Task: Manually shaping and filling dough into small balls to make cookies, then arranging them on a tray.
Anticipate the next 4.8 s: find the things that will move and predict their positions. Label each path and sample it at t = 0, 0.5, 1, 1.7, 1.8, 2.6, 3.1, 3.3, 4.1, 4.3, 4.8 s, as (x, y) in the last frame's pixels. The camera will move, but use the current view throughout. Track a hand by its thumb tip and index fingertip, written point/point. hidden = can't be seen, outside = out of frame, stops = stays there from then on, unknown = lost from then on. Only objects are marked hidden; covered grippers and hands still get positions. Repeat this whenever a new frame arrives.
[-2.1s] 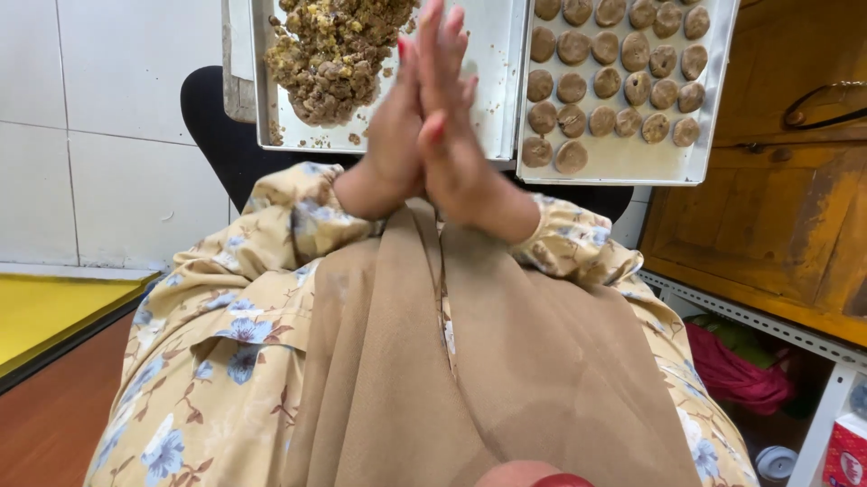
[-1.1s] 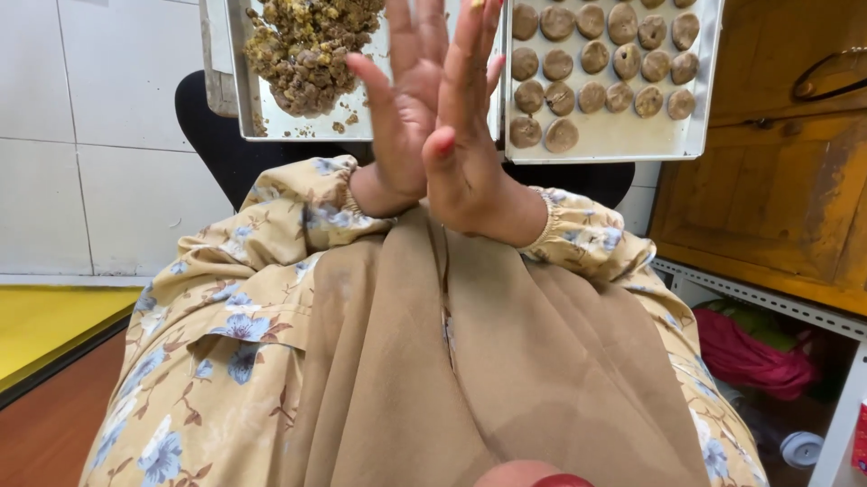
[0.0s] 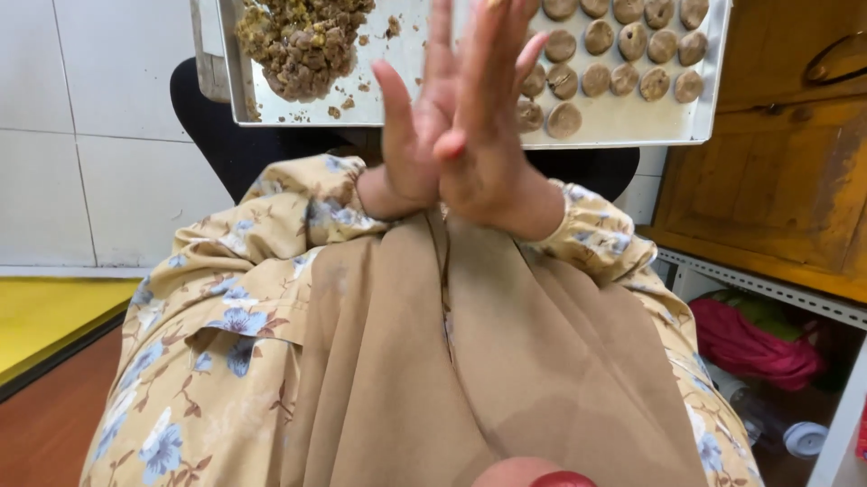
left hand: (361, 66)/outside (443, 40)/(481, 3) (374, 30)/(483, 1) (348, 51)/outside (347, 54)/(478, 2) (341, 42)/outside (354, 56)/(494, 2) (352, 52)/(496, 2) (356, 47)/(495, 2) (356, 51)/(492, 2) (329, 67)/outside
right hand: (459, 137)/(495, 10) (478, 65)/outside (437, 124)/(468, 32) (434, 137)/(443, 85) (433, 137)/(443, 82) (438, 147)/(452, 78) (455, 130)/(468, 82) (471, 122)/(476, 83) (458, 143)/(474, 88) (464, 139)/(479, 79) (458, 128)/(466, 111)

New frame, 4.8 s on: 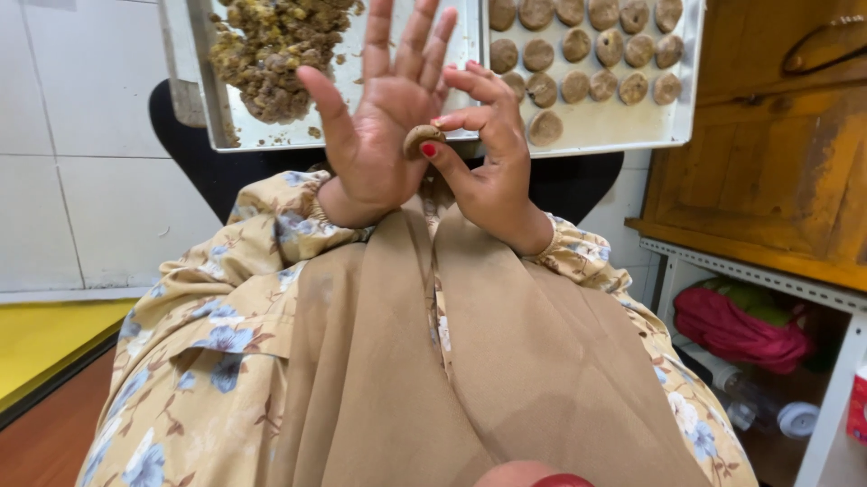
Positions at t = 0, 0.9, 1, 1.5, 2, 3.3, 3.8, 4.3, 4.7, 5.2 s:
round brown dough piece: (423, 141) (586, 126) (582, 120) stops
round brown dough piece: hidden hidden hidden hidden hidden hidden hidden (386, 83) (396, 69) (414, 63)
left hand: (297, 81)/outside (332, 47)/(321, 3) (335, 49)/(325, 7) (224, 48)/(235, 16) (179, 56)/(223, 25) (192, 49)/(233, 18) (193, 46)/(234, 21) (197, 46)/(236, 29) (197, 42)/(232, 28) (208, 40)/(238, 11)
right hand: (430, 140)/(438, 122) (596, 119)/(599, 106) (603, 118)/(605, 104) (504, 92)/(509, 73) (332, 83)/(321, 28) (365, 84)/(370, 77) (359, 52)/(351, 44) (385, 109)/(371, 74) (394, 83)/(393, 74) (425, 43)/(403, 55)

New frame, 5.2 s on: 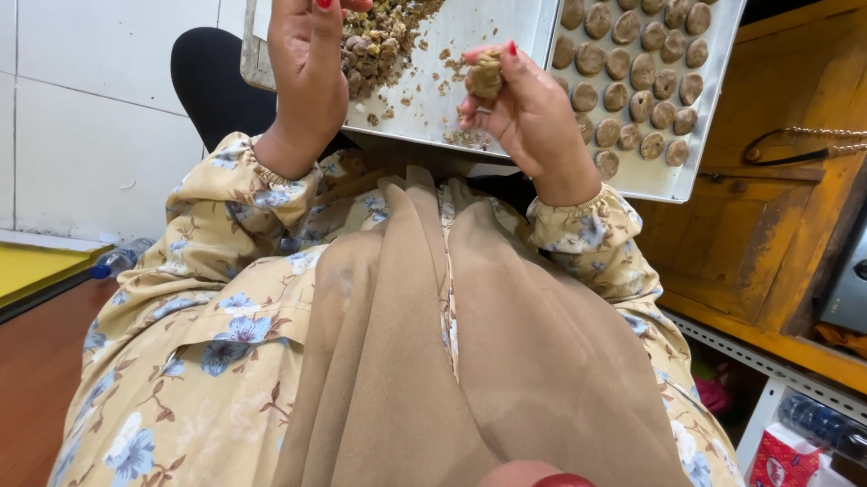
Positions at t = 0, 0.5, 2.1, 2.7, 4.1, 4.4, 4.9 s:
left hand: (323, 5)/outside (325, 4)/outside outside outside outside (500, 17)/outside outside
right hand: (501, 60)/(473, 66) (538, 39)/(534, 95) outside outside (499, 66)/outside (479, 64)/outside (477, 89)/outside

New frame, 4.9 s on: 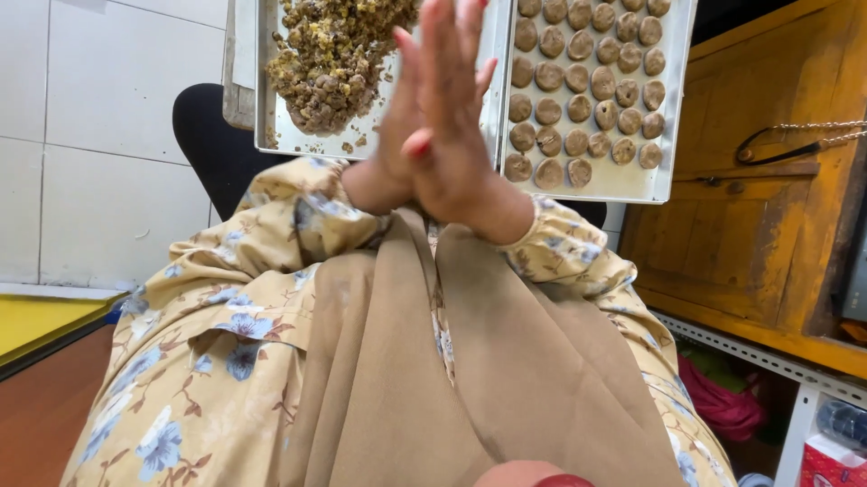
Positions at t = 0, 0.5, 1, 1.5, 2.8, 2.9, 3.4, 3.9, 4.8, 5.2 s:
round brown dough piece: hidden (441, 107) hidden hidden hidden hidden hidden (440, 140) (475, 112) (492, 118)
left hand: (368, 41)/outside (353, 42)/outside (373, 92)/(409, 2) (383, 72)/(439, 9) (328, 63)/outside (336, 68)/(416, 6) (366, 80)/(432, 19) (364, 72)/(432, 22) (473, 112)/(477, 95) (485, 127)/(497, 106)
right hand: (426, 114)/(444, 15) (460, 45)/outside (458, 52)/outside (464, 66)/outside (455, 106)/(467, 23) (460, 100)/(473, 24) (463, 74)/outside (474, 57)/outside (486, 120)/(478, 103) (504, 131)/(522, 98)

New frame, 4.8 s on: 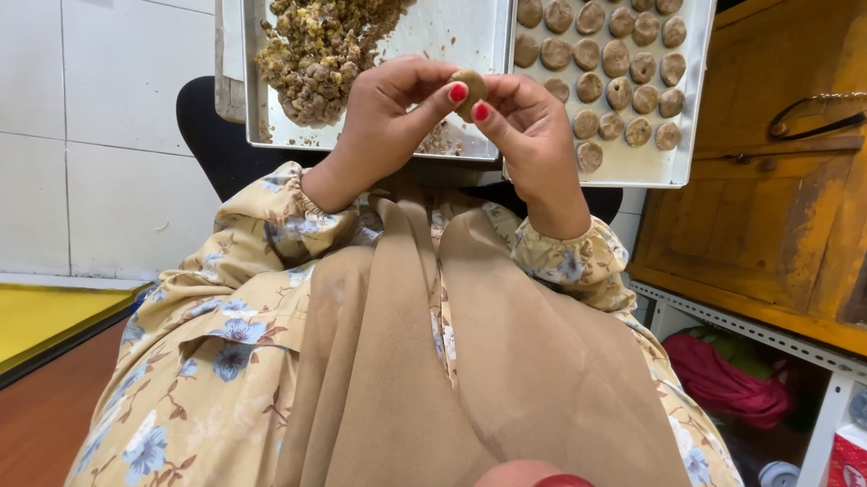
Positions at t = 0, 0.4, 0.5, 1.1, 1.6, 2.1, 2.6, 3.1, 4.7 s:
round brown dough piece: (467, 95) (490, 102) (490, 97) (487, 113) (478, 116) (536, 112) (642, 157) (627, 156) hidden
left hand: (464, 95)/(469, 76) (477, 110)/(492, 87) (480, 111)/(488, 86) (477, 113)/(482, 106) (472, 107)/(473, 112) (456, 115)/(459, 74) (409, 82)/(408, 62) (397, 67)/(399, 54) (298, 49)/(334, 55)
right hand: (479, 103)/(472, 84) (499, 114)/(517, 77) (506, 119)/(510, 73) (498, 111)/(489, 84) (474, 126)/(479, 98) (539, 120)/(542, 100) (649, 161)/(648, 149) (638, 154)/(639, 142) unknown

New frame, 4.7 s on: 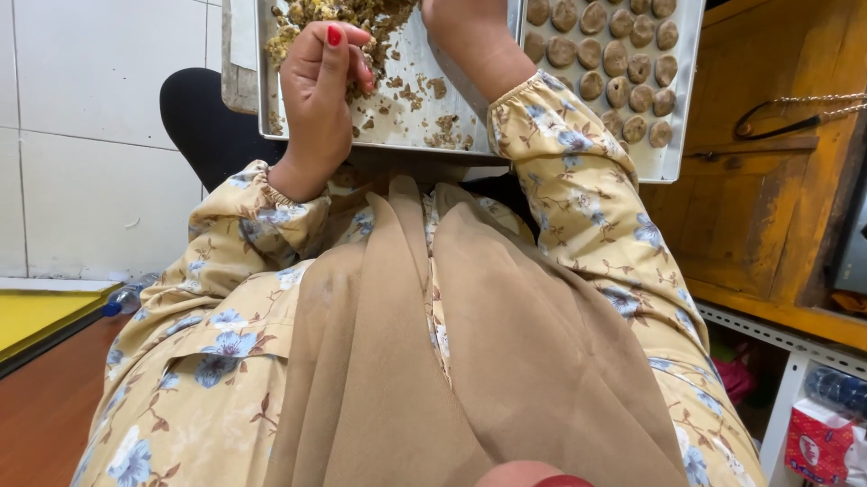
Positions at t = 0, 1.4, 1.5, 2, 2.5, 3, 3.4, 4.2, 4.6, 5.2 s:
clump of dough crumbs: hidden (423, 103) (431, 86) (438, 73) (443, 78) (443, 85) (440, 87) stops
left hand: (334, 34)/(366, 43) (349, 35)/(374, 43) (348, 35)/(374, 42) (351, 35)/(376, 44) stops

